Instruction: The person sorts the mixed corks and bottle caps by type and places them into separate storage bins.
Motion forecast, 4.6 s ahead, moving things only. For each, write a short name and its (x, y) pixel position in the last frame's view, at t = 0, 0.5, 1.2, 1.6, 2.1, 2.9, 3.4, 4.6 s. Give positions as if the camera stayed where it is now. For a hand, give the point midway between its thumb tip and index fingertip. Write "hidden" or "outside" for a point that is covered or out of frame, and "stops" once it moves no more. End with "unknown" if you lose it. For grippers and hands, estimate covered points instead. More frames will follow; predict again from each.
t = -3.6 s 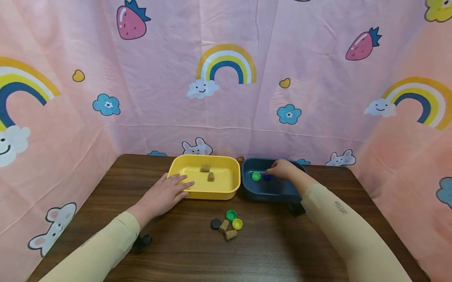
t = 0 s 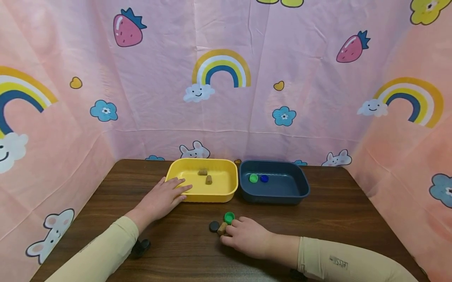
brown cork: hidden hidden (227, 213) (226, 192) (222, 178) (218, 168) (215, 173) (214, 180)
right hand: (220, 242) (221, 238) (220, 216) (217, 193) (212, 177) (208, 167) (206, 174) (209, 175)

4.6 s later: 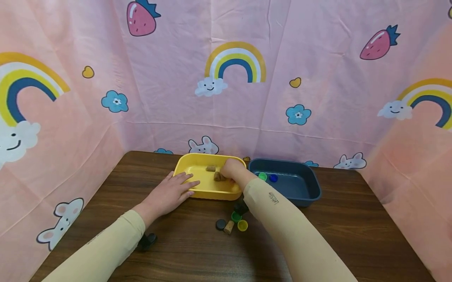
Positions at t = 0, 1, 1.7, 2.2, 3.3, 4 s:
right hand: (217, 172) (227, 171) (244, 209) (242, 216) (233, 225) (233, 226)

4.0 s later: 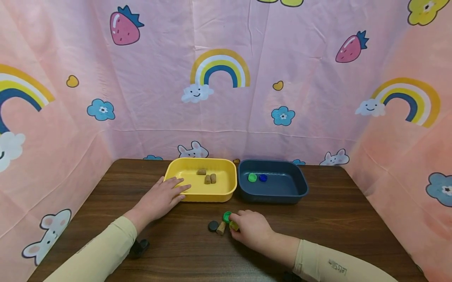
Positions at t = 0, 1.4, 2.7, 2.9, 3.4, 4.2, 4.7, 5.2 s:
yellow bottle cap: (234, 226) (262, 183) (273, 168) (273, 170) (272, 176) stops
right hand: (224, 227) (251, 183) (264, 166) (264, 168) (266, 175) (265, 169) (265, 169) (263, 194)

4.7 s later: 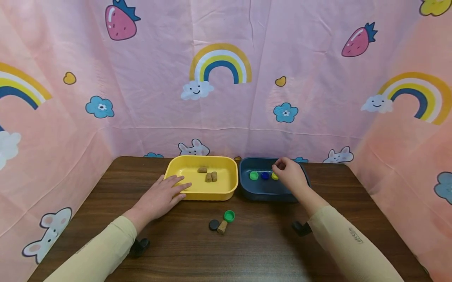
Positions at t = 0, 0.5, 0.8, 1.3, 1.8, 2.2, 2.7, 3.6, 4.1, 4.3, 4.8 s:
dark green bottle cap: (229, 215) (229, 215) (229, 215) (229, 215) (229, 215) (229, 217) (228, 218) (233, 210) (241, 193) (250, 183) (266, 172)
right hand: (266, 168) (264, 194) (263, 201) (245, 210) (227, 218) (221, 218) (219, 218) (224, 209) (233, 193) (242, 181) (259, 168)

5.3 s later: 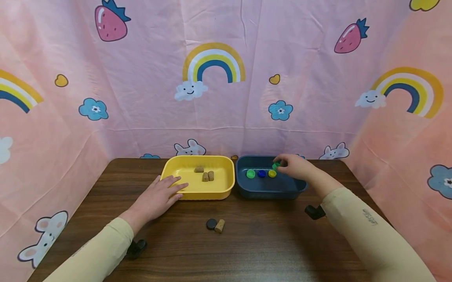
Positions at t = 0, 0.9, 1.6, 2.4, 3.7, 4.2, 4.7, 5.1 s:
dark green bottle cap: (275, 166) (280, 173) stops
right hand: (267, 166) (273, 173) (271, 170) (263, 170) (220, 220) (213, 225) (213, 225) (213, 220)

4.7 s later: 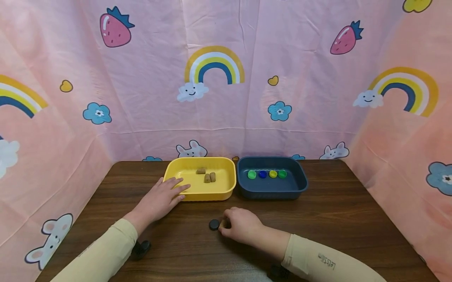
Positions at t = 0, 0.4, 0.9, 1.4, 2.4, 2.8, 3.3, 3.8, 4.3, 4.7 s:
brown cork: (222, 226) (223, 219) (222, 189) (212, 174) (198, 171) (199, 175) stops
right hand: (215, 225) (215, 219) (213, 193) (204, 174) (190, 173) (191, 177) (191, 177) (189, 176) (186, 172) (190, 172)

